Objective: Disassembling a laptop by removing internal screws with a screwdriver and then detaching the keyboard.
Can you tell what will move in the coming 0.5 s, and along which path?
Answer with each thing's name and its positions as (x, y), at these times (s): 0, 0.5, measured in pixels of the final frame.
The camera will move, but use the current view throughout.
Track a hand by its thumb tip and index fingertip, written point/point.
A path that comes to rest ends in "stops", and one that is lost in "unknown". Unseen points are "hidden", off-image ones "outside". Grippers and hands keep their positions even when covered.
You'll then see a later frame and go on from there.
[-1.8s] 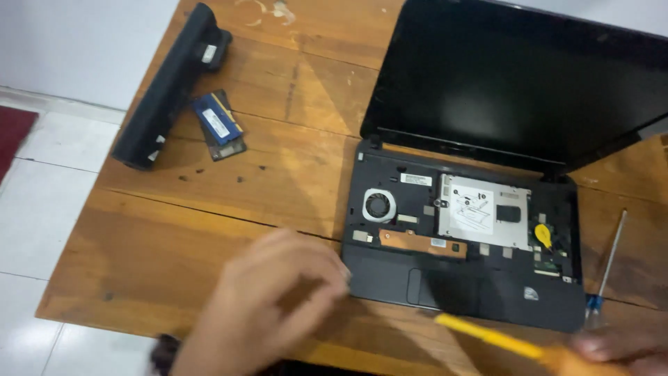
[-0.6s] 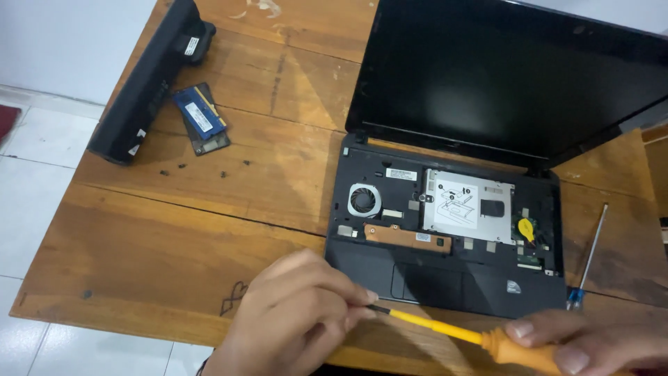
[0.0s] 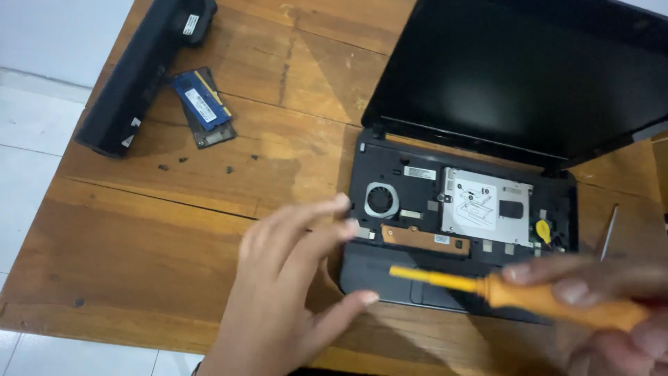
yellow screwdriver with red cap: (517, 294) (433, 216)
small black screw: (369, 267) (342, 215)
left hand: (378, 293)/(356, 232) (372, 286)/(337, 224)
right hand: (611, 330)/(616, 340) (475, 243)/(470, 232)

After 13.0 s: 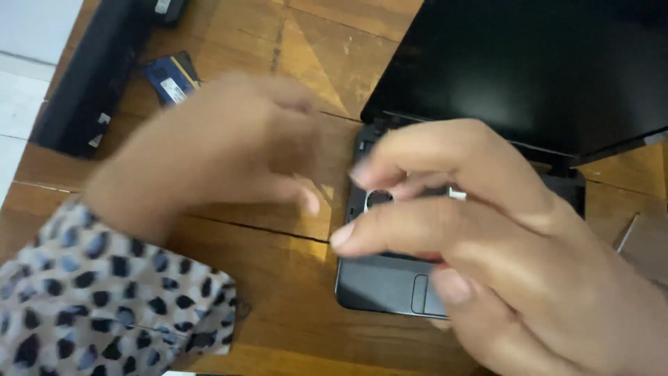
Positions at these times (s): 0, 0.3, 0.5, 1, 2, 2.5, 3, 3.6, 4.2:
yellow screwdriver with red cap: hidden (392, 225) (405, 260) (510, 250) outside outside outside outside outside
small black screw: hidden (231, 159) (231, 159) (231, 159) (375, 307) outside outside outside (534, 264)
left hand: (319, 214)/(292, 154) (215, 94)/(210, 92) (220, 110)/(220, 119) (215, 118)/(220, 125) (256, 159)/(276, 137) outside outside outside (511, 367)/(503, 273)

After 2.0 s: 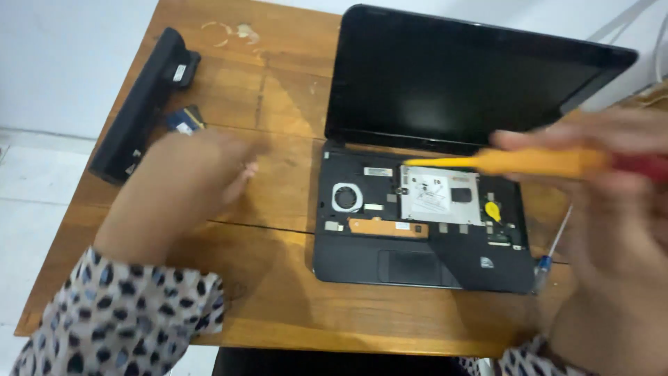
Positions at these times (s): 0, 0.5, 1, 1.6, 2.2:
yellow screwdriver with red cap: (527, 163) (570, 338) (556, 340) (574, 342) (589, 245)
small black screw: (330, 248) (415, 317) (437, 307) (472, 308) (474, 232)
left hand: (252, 169)/(266, 155) (414, 317)/(400, 323) (433, 303)/(408, 327) (463, 307)/(456, 320) (473, 323)/(450, 241)
right hand: (602, 178)/(580, 148) outside/(650, 331) outside/(633, 351) outside/(629, 352) outside/(650, 247)

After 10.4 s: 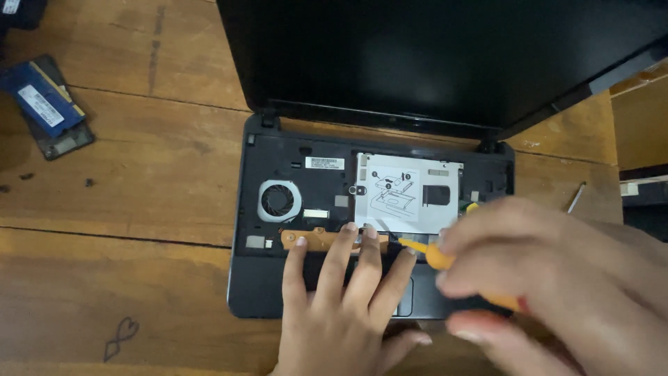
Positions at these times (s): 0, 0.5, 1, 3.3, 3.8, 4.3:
yellow screwdriver with red cap: hidden hidden (480, 242) (519, 340) (528, 344) (665, 209)
small black screw: (26, 175) (26, 175) hidden outside outside (498, 192)
left hand: (439, 332)/(406, 252) (434, 343)/(406, 259) (33, 216)/(14, 182) outside outside (365, 321)/(373, 290)

